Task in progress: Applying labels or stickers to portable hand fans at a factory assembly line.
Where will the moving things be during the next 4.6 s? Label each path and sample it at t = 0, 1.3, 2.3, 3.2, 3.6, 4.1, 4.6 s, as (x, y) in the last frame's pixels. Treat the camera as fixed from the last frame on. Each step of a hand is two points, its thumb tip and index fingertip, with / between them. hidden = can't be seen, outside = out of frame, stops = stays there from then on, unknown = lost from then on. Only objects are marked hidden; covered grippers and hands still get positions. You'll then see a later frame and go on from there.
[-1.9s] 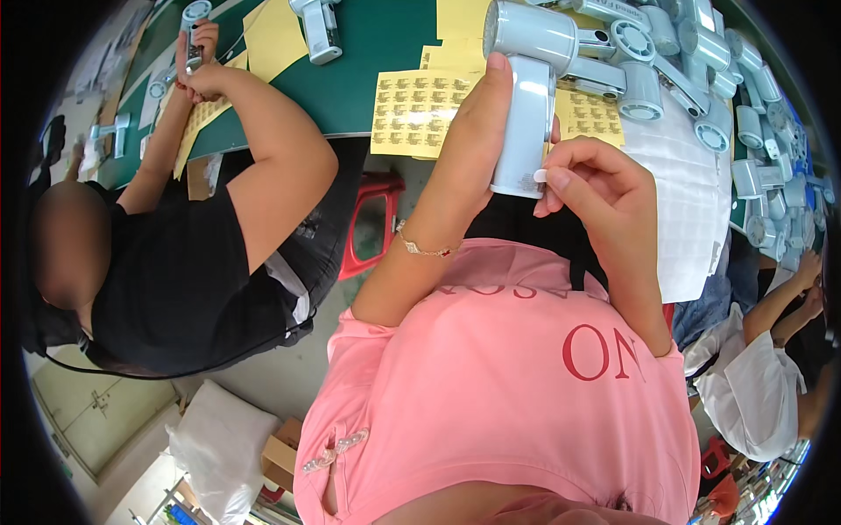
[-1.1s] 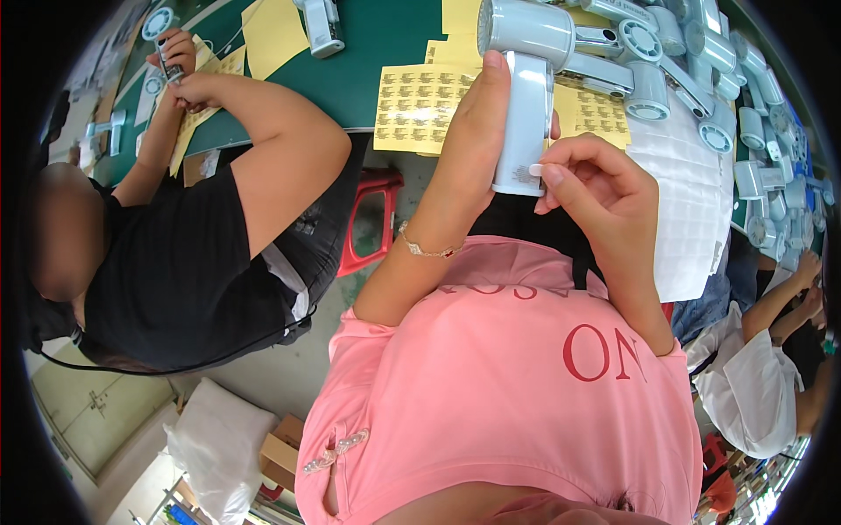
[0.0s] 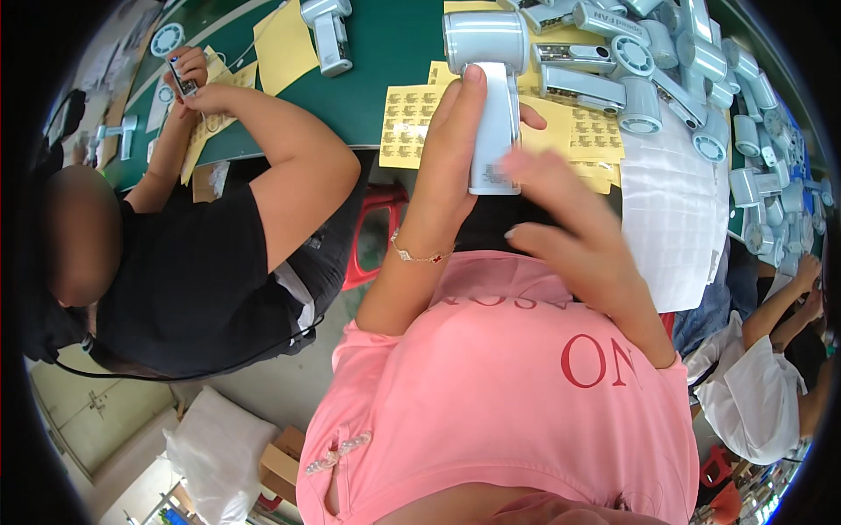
light blue hand fan: (491, 94) (363, 19) stops
light blue hand fan: (601, 56) (610, 48) (454, 90) (444, 91) (449, 76) (472, 80) (487, 99)
small clear printed sticker: hidden hidden hidden (503, 131) (524, 130) (517, 188) (503, 198)
left hand: (466, 65)/(516, 83) (595, 59)/(591, 28) (443, 84)/(445, 88) (434, 82)/(446, 91) (435, 57)/(463, 70) (428, 62)/(517, 74) (430, 64)/(540, 84)
right hand: (529, 230)/(525, 216) (584, 184)/(585, 179) (502, 106)/(502, 100) (522, 137)/(519, 124) (540, 131)/(539, 125) (542, 179)/(535, 165) (524, 193)/(520, 181)

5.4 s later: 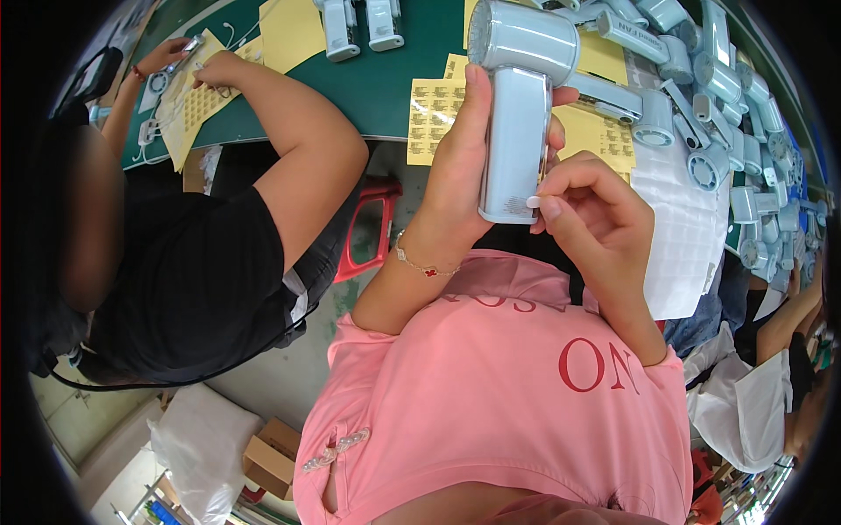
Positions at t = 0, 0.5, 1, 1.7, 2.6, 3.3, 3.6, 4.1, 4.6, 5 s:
light blue hand fan: (519, 105) (509, 103) outside outside (427, 9) stops
light blue hand fan: (624, 105) (624, 105) (624, 105) (624, 105) (599, 15) (529, 121) (526, 126) (525, 126) (527, 91) (540, 122)
small clear printed sticker: hidden hidden hidden hidden hidden hidden hidden (549, 162) (576, 200) (564, 218)
left hand: (459, 65)/(562, 90) (449, 65)/(548, 89) outside/(352, 2) (456, 7)/outside (596, 60)/(568, 12) (558, 142)/(523, 108) (554, 144)/(520, 117) (551, 144)/(518, 116) (520, 77)/(530, 74) (526, 91)/(559, 112)
right hand: (541, 203)/(542, 188) (539, 192)/(545, 176) (660, 191)/(660, 182) (691, 219)/(694, 212) (589, 166)/(593, 162) (578, 144)/(580, 138) (566, 149)/(568, 144) (568, 170)/(567, 161) (602, 198)/(602, 191) (589, 212)/(586, 203)

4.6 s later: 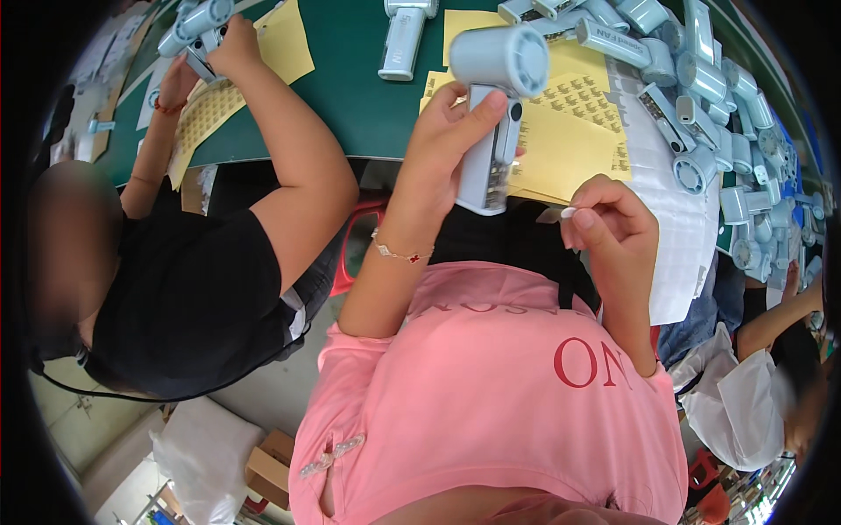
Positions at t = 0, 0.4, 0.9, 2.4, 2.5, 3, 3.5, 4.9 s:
light blue hand fan: (494, 112) (505, 142) (518, 142) outside outside (365, 1) (365, 1) hidden
light blue hand fan: hidden hidden hidden outside outside outside outside (498, 97)
small clear printed sticker: (551, 215) (538, 233) (519, 229) hidden hidden hidden hidden hidden
left hand: (492, 95)/(505, 90) (496, 110)/(535, 126) (519, 111)/(539, 124) (360, 5)/(317, 25) (359, 5)/(314, 24) outside outside (524, 99)/(494, 87)
right hand: (577, 212)/(577, 204) (563, 227)/(560, 217) (544, 223)/(539, 209) (647, 209)/(649, 199) (649, 212)/(651, 202) (659, 213)/(662, 206) (628, 188)/(629, 179) (560, 158)/(560, 150)

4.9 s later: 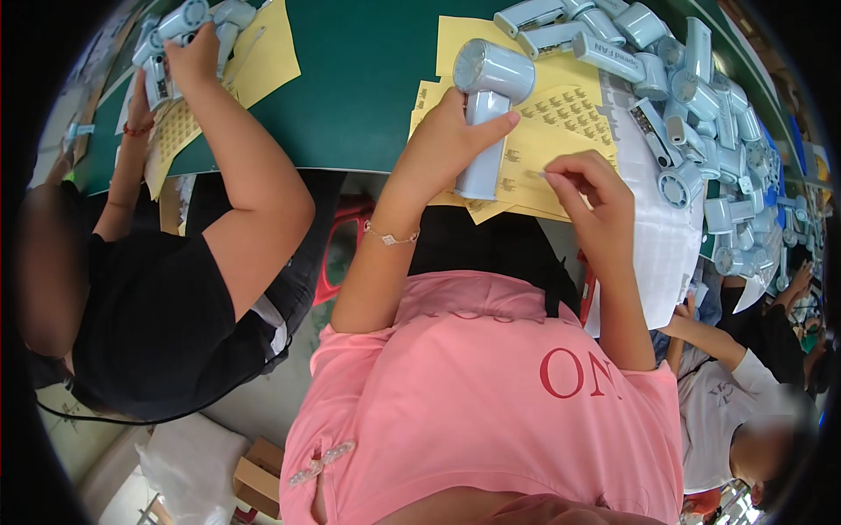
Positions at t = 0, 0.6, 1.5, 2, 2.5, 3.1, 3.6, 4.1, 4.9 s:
light blue hand fan: (489, 112) (510, 134) (513, 146) (509, 149) (498, 158) (373, 32) (357, 27) stops
light blue hand fan: (536, 14) (536, 14) (536, 14) (536, 14) (536, 14) (536, 14) (536, 14) (474, 5) (466, 99)
small clear printed sticker: (534, 175) (503, 228) (493, 233) (490, 232) (477, 235) hidden hidden hidden hidden
left hand: (518, 117)/(484, 100) (496, 83)/(531, 119) (502, 97)/(532, 130) (500, 100)/(530, 129) (485, 101)/(526, 130) (370, 13)/(361, 39) outside outside (490, 103)/(443, 100)
right hand: (551, 178)/(551, 170) (529, 221)/(527, 209) (520, 229)/(518, 219) (515, 230)/(516, 219) (543, 210)/(548, 200) (602, 201)/(602, 194) (652, 215)/(651, 209) (550, 142)/(546, 135) (507, 114)/(510, 109)

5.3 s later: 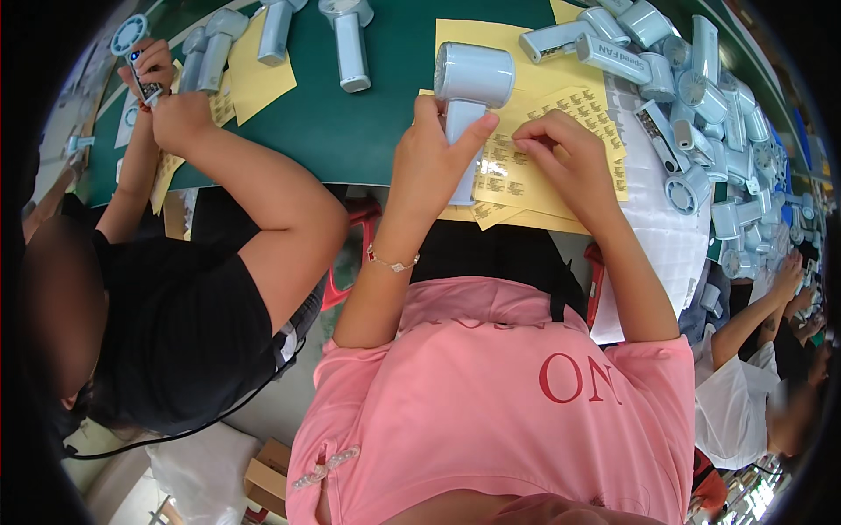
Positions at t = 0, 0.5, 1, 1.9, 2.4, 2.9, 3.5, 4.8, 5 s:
light blue hand fan: (467, 113) (458, 107) (445, 107) (507, 147) (508, 145) (503, 146) (401, 20) (362, 36) (362, 36)
light blue hand fan: (560, 39) (560, 39) (560, 39) (560, 39) (560, 39) (560, 39) (560, 39) (548, 14) (521, 18)
small clear printed sticker: (516, 147) (557, 200) (531, 204) (495, 252) (491, 245) (488, 245) hidden hidden hidden
left hand: (496, 117)/(445, 110) (481, 106)/(458, 100) (437, 80)/(464, 106) (486, 111)/(528, 136) (485, 108)/(528, 133) (481, 109)/(518, 131) outside/(396, 25) (526, 30)/outside (528, 29)/outside
right hand: (527, 140)/(527, 132) (576, 199)/(574, 190) (549, 205)/(546, 195) (522, 243)/(520, 234) (517, 240)/(518, 229) (513, 237)/(516, 232) (648, 223)/(648, 213) (539, 168)/(540, 162) (536, 171)/(537, 165)

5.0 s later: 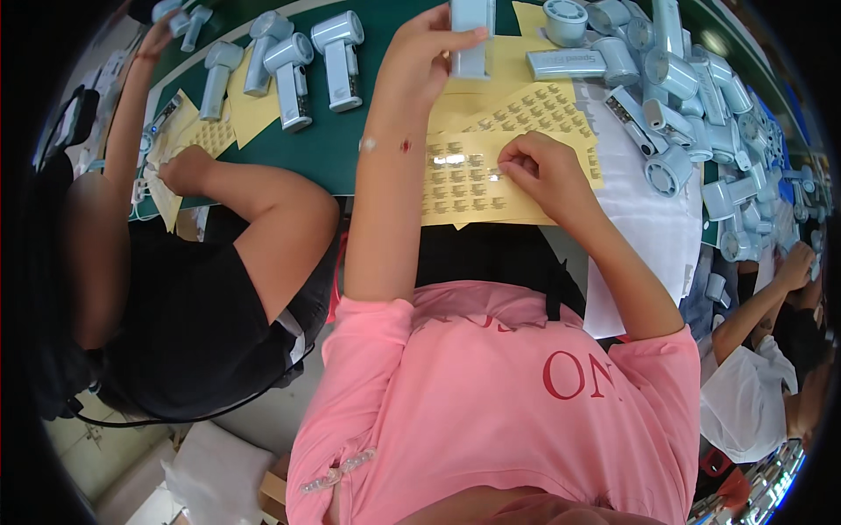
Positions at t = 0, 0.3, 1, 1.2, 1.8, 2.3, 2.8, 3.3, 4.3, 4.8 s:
light blue hand fan: (470, 26) (455, 107) (465, 123) (477, 136) (477, 144) (478, 150) (460, 151) (310, 43) (308, 65) (308, 65)
light blue hand fan: (581, 63) (581, 63) (581, 63) (581, 63) (581, 63) (581, 63) (581, 63) (581, 63) (602, 67) (424, 122)
small clear printed sticker: hidden hidden (520, 225) (494, 228) (476, 232) (470, 231) (452, 228) hidden hidden hidden
left hand: (479, 35)/(466, 4) (478, 129)/(465, 107) (461, 125)/(476, 118) (433, 118)/(498, 133) unknown
right hand: (507, 169)/(508, 163) (507, 167)/(510, 162) (540, 219)/(536, 211) (518, 221)/(510, 212) (500, 224)/(499, 217) (496, 227)/(493, 218) (563, 199)/(562, 189) (640, 218)/(641, 210) (637, 229)/(639, 221) (508, 194)/(506, 188)

